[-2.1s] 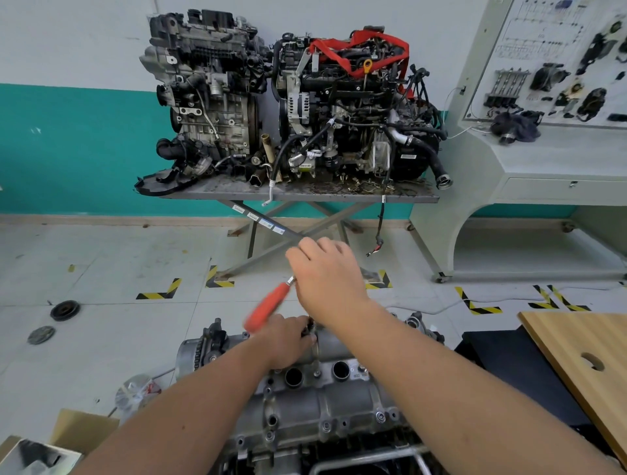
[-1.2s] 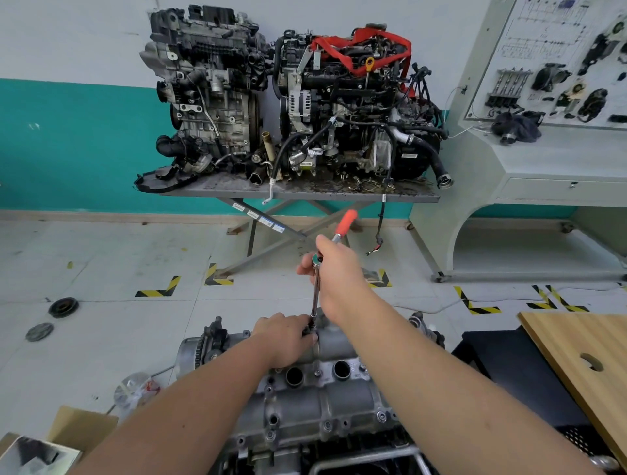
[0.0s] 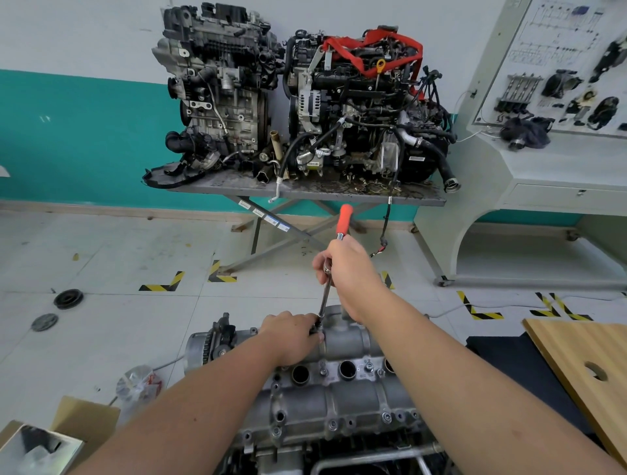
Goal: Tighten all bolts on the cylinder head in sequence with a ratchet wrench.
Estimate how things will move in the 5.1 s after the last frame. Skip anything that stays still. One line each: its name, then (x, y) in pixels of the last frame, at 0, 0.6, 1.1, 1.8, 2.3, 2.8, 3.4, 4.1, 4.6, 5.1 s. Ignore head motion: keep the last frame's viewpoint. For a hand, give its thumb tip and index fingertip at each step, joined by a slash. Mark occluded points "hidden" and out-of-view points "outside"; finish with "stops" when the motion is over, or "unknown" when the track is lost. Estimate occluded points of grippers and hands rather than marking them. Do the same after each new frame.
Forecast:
red-handled ratchet wrench with extension: (340, 237) (340, 238) (333, 237) (333, 238) (336, 235) (337, 228) (331, 242) (349, 240) (346, 239) (325, 214)
left hand: (320, 330)/(308, 327) (320, 329)/(308, 326) (319, 331)/(306, 328) (319, 329)/(307, 327) (320, 330)/(309, 326) (319, 329)/(308, 327) (319, 331)/(308, 330) (318, 342)/(307, 313) (332, 311)/(319, 324) (312, 294)/(291, 314)
right hand: (330, 256)/(324, 255) (333, 246)/(324, 249) (327, 244)/(321, 245) (327, 248)/(318, 238) (324, 246)/(319, 254) (324, 245)/(320, 247) (324, 257)/(320, 241) (332, 244)/(339, 257) (328, 245)/(337, 256) (307, 222)/(317, 233)

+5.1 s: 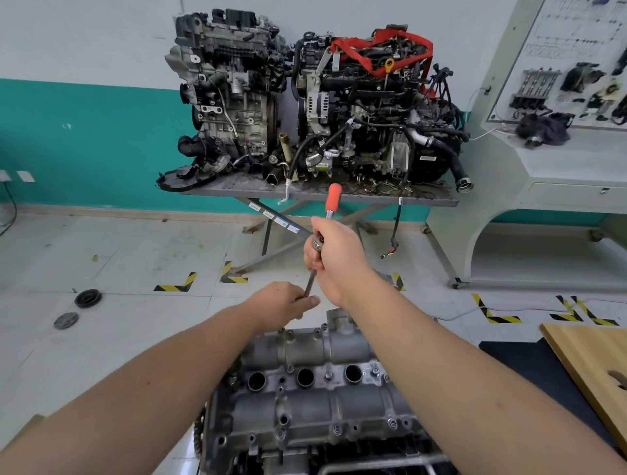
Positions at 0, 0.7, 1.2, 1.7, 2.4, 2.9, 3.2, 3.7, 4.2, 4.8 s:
red-handled ratchet wrench with extension: (328, 216) (293, 223) (289, 226) (287, 224) (286, 276) (242, 244) (316, 241) (275, 285) (271, 232) (272, 284)
left hand: (316, 297)/(296, 317) (290, 302)/(279, 322) (289, 308)/(274, 325) (290, 308)/(274, 323) (279, 316)/(275, 324) (288, 313)/(279, 328) (289, 315)/(272, 331) (283, 317)/(277, 319) (289, 314)/(275, 328) (284, 313)/(277, 319)
right hand: (310, 225)/(319, 237) (276, 234)/(283, 243) (270, 235)/(275, 244) (268, 231)/(273, 242) (253, 253)/(245, 241) (247, 240)/(261, 250) (281, 242)/(277, 243) (257, 265)/(243, 250) (264, 248)/(261, 254) (267, 260)/(250, 245)

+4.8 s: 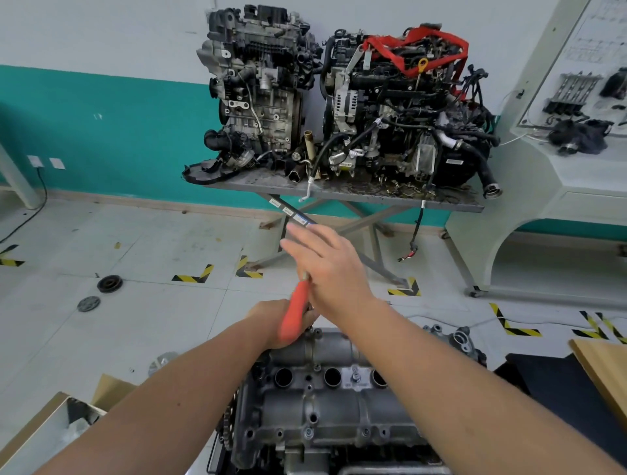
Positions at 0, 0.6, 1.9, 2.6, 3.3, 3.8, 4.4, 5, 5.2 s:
red-handled ratchet wrench with extension: (305, 281) (292, 232) (339, 238) (291, 283) (316, 233) (329, 274) (269, 264) (347, 267) (313, 288)
left hand: (313, 310)/(305, 316) (318, 312)/(303, 324) (316, 310)/(297, 328) (309, 296)/(304, 303) (317, 313)/(298, 325) (310, 314)/(294, 328) (310, 308)/(300, 317) (314, 313)/(296, 328) (306, 322)/(299, 329)
right hand: (305, 256)/(289, 240) (297, 242)/(295, 255) (306, 244)/(294, 244) (294, 263)/(291, 246) (304, 250)/(300, 253) (307, 254)/(297, 233) (274, 256)/(279, 239) (317, 242)/(304, 237) (305, 265)/(288, 245)

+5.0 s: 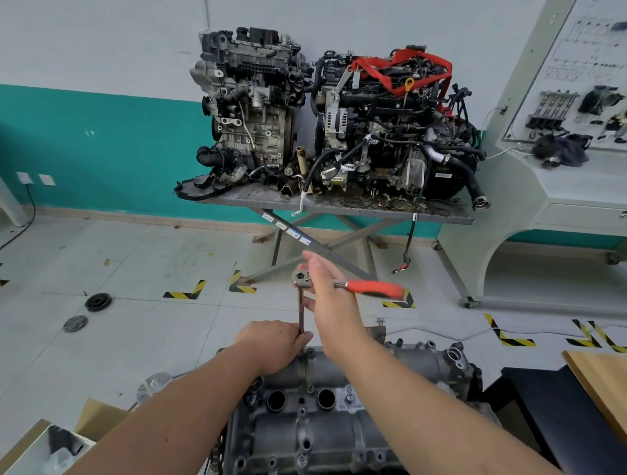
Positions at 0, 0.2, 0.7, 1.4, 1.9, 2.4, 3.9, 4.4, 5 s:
red-handled ratchet wrench with extension: (339, 285) (305, 306) (263, 290) (337, 262) (338, 269) (265, 286) (274, 296) (335, 264) (275, 290)
left hand: (307, 332)/(288, 348) (299, 341)/(291, 348) (294, 335)/(290, 335) (309, 331)/(290, 347) (310, 336)/(290, 350) (300, 327)/(295, 335) (301, 330)/(292, 335) (310, 333)/(293, 345) (307, 329)/(294, 339)
right hand: (308, 261)/(295, 256) (297, 284)/(279, 264) (268, 287)/(264, 257) (307, 260)/(298, 268) (304, 262)/(288, 250) (267, 287)/(271, 247) (279, 297)/(268, 263) (301, 268)/(292, 268) (282, 281)/(280, 259)

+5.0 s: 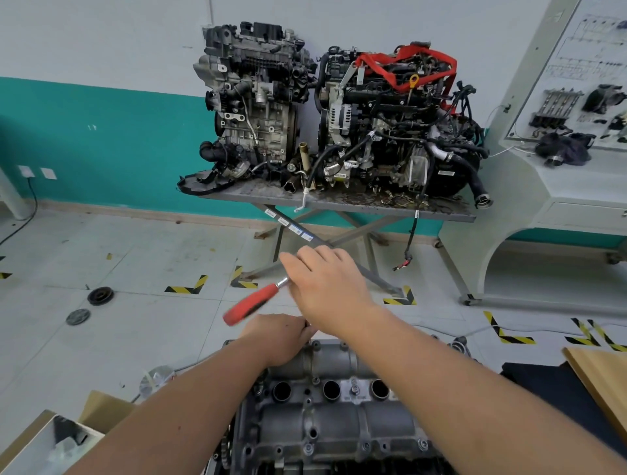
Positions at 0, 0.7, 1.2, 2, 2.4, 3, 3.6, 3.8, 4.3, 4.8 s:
red-handled ratchet wrench with extension: (281, 284) (351, 275) (269, 278) (343, 265) (333, 286) (275, 291) (269, 265) (282, 255) (299, 252) (323, 253)
right hand: (290, 275)/(287, 253) (322, 254)/(316, 255) (274, 276)/(278, 248) (316, 256)/(296, 251) (307, 264)/(301, 239) (287, 284)/(279, 258) (281, 261)/(289, 271) (292, 258)/(298, 277) (300, 265)/(291, 274) (302, 269)/(291, 283)

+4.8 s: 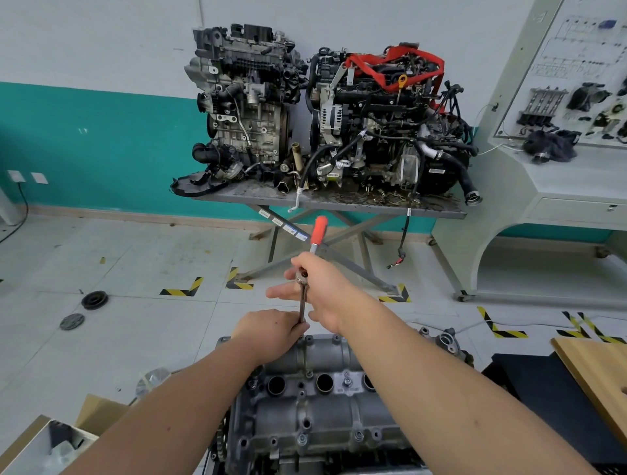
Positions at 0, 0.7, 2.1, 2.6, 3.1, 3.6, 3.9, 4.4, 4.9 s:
red-handled ratchet wrench with extension: (313, 249) (324, 291) (309, 245) (307, 282) (264, 280) (294, 245) (335, 262) (268, 285) (292, 247)
left hand: (305, 320)/(291, 332) (300, 319)/(285, 332) (305, 319)/(288, 334) (290, 322)/(283, 335) (293, 315)/(286, 320) (305, 318)/(290, 331) (304, 317)/(288, 332) (293, 316)/(285, 328) (304, 319)/(290, 330)
right hand: (293, 264)/(282, 278) (294, 264)/(292, 234) (296, 259)/(287, 260) (289, 270)/(283, 251) (270, 277)/(264, 251) (288, 260)/(288, 263) (297, 250)/(298, 253) (279, 277)/(268, 254) (289, 260)/(283, 268)

